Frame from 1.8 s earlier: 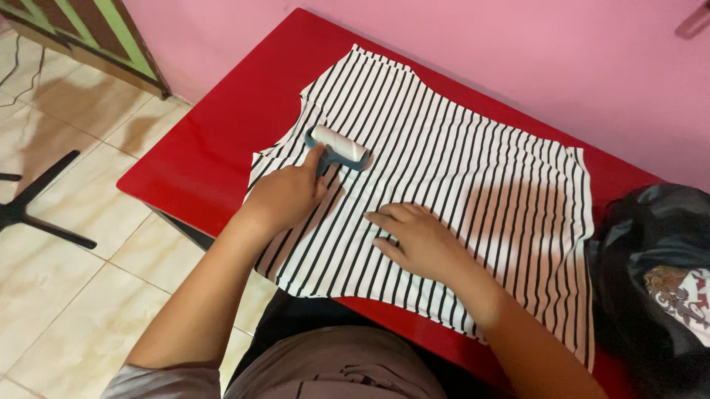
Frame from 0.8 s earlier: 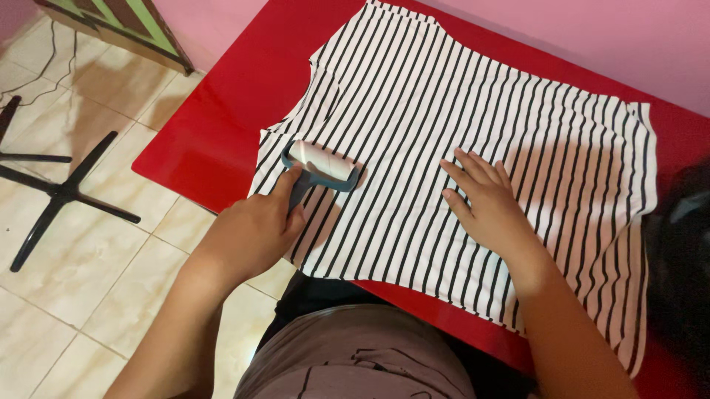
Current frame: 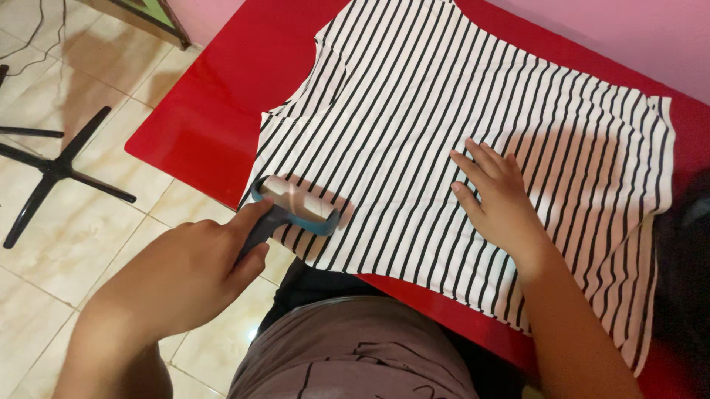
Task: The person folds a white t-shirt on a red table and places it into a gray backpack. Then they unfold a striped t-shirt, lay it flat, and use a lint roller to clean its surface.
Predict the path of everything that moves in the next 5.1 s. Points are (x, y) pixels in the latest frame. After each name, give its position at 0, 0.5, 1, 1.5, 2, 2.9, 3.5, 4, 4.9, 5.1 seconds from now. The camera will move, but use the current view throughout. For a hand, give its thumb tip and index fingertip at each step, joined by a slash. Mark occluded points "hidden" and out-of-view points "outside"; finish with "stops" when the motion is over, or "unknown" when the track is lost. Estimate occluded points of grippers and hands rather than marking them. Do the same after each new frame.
blue-handled lint roller: (287, 213) (350, 185) (360, 170) (362, 166) (365, 157) (384, 119) (382, 120) (377, 128) (402, 81) (400, 88)
left hand: (264, 254)/(263, 210) (339, 229)/(327, 171) (346, 211)/(335, 158) (351, 212)/(334, 157) (356, 202)/(339, 149) (374, 157)/(359, 105) (372, 160)/(356, 110) (363, 171)/(349, 119) (393, 115)/(379, 66) (389, 129)/(373, 76)

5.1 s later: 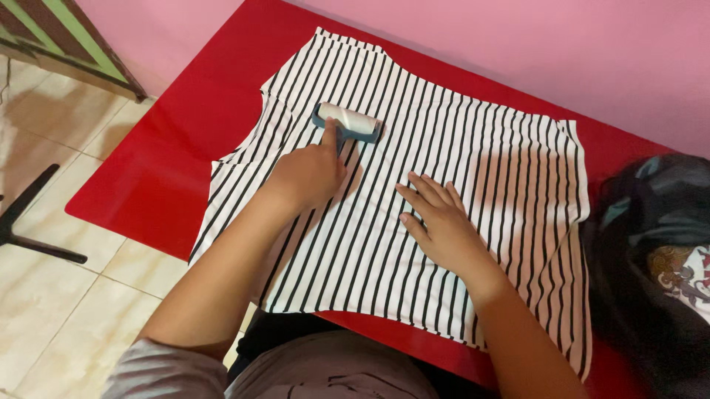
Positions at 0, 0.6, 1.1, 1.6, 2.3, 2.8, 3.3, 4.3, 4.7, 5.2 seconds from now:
blue-handled lint roller: (346, 130) (353, 114) (355, 104) (356, 103) (362, 81) (399, 78) (388, 108) (386, 121) (385, 126) (385, 130)
left hand: (339, 167)/(322, 121) (344, 145)/(330, 101) (349, 130)/(336, 89) (347, 129)/(334, 90) (356, 106)/(345, 67) (392, 103)/(383, 65) (377, 130)/(370, 92) (381, 149)/(370, 107) (382, 152)/(368, 110) (377, 128)/(380, 120)
right hand: (400, 216)/(398, 187) (400, 217)/(397, 188) (401, 218)/(396, 189) (399, 218)/(396, 189) (397, 218)/(395, 190) (397, 218)/(394, 190) (398, 221)/(394, 193) (492, 274)/(505, 234) (511, 321)/(534, 283) (382, 201)/(370, 149)

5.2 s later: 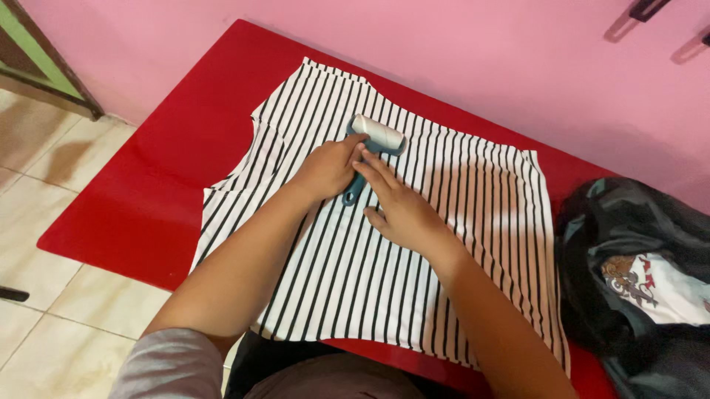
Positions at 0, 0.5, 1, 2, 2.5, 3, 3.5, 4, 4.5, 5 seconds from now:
blue-handled lint roller: (373, 146) (375, 151) (381, 159) (377, 176) (375, 183) (363, 221) (363, 261) (386, 258) (387, 232) (380, 231)
left hand: (365, 145)/(367, 137) (324, 138)/(323, 118) (324, 138)/(317, 117) (332, 140)/(336, 120) (333, 140)/(336, 119) (331, 140)/(334, 120) (330, 140)/(334, 118) (330, 139)/(334, 118) (331, 139)/(334, 119) (341, 145)/(345, 123)
right hand: (370, 213)/(359, 164) (366, 199)/(361, 166) (381, 193)/(378, 160) (386, 194)/(377, 167) (386, 196)/(372, 170) (377, 221)/(366, 203) (376, 262)/(361, 254) (394, 259)/(394, 249) (397, 241)/(395, 231) (400, 236)/(396, 225)

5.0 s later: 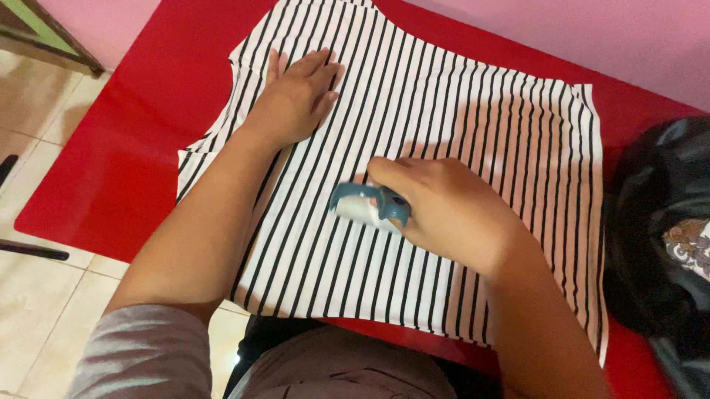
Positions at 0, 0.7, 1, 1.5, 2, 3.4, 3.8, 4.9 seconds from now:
blue-handled lint roller: (371, 204) (371, 201) (379, 179) (373, 194) (380, 166) (399, 103) (402, 96) (422, 51)
left hand: (331, 100)/(335, 72) (341, 110)/(346, 83) stops
right hand: (395, 209)/(389, 196) (391, 213)/(370, 194) (395, 195)/(373, 175) (375, 217)/(382, 198) (351, 235)/(382, 179) (394, 177)/(387, 144) (397, 168)/(391, 138) (415, 115)/(417, 79)

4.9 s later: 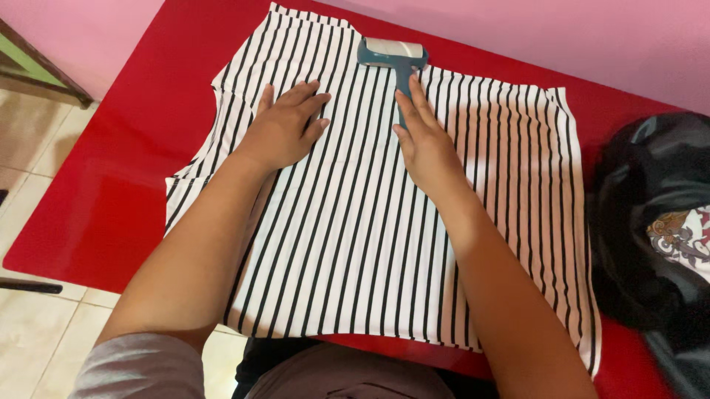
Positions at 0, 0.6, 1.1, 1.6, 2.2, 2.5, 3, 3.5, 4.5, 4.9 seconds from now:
blue-handled lint roller: (397, 65) (425, 81) (425, 85) (424, 123) (416, 124) (415, 105) (414, 126) (414, 119) (402, 162) (398, 166)
left hand: (323, 123)/(325, 97) (323, 124)/(326, 98) (322, 123)/(325, 97) (322, 125)/(325, 98) (323, 125)/(326, 100) (322, 125)/(325, 99) (322, 126)/(325, 100) (323, 126)/(326, 101) (341, 146)/(347, 118) unknown
right hand: (395, 127)/(395, 92) (417, 133)/(422, 101) (421, 139)/(423, 112) (434, 164)/(438, 136) (426, 124)/(432, 103) (413, 112)/(423, 91) (421, 119)/(428, 98) (411, 136)/(414, 108) (414, 161)/(408, 151) (412, 169)/(400, 155)

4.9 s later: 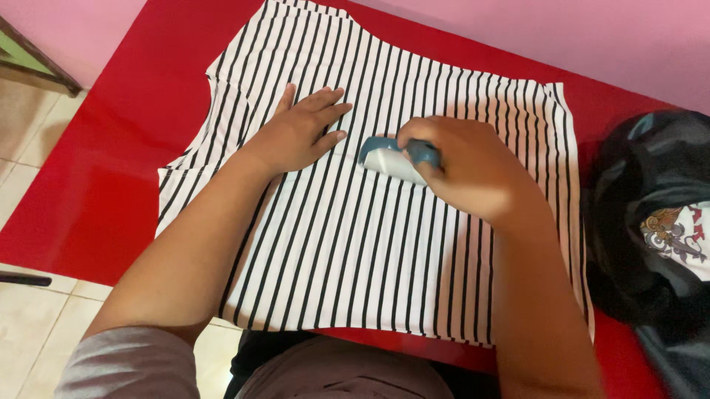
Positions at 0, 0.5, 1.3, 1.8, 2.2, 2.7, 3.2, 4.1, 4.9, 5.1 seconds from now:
blue-handled lint roller: (399, 156) (396, 184) (384, 188) (371, 229) (363, 270) (396, 287) (396, 281) (399, 239) (400, 210) (403, 196)
right hand: (413, 160)/(402, 145) (408, 176)/(398, 169) (399, 194)/(385, 179) (391, 242)/(373, 216) (391, 297)/(364, 274) (425, 310)/(403, 287) (422, 293)/(404, 273) (428, 261)/(399, 245) (420, 224)/(401, 209) (425, 220)/(402, 200)

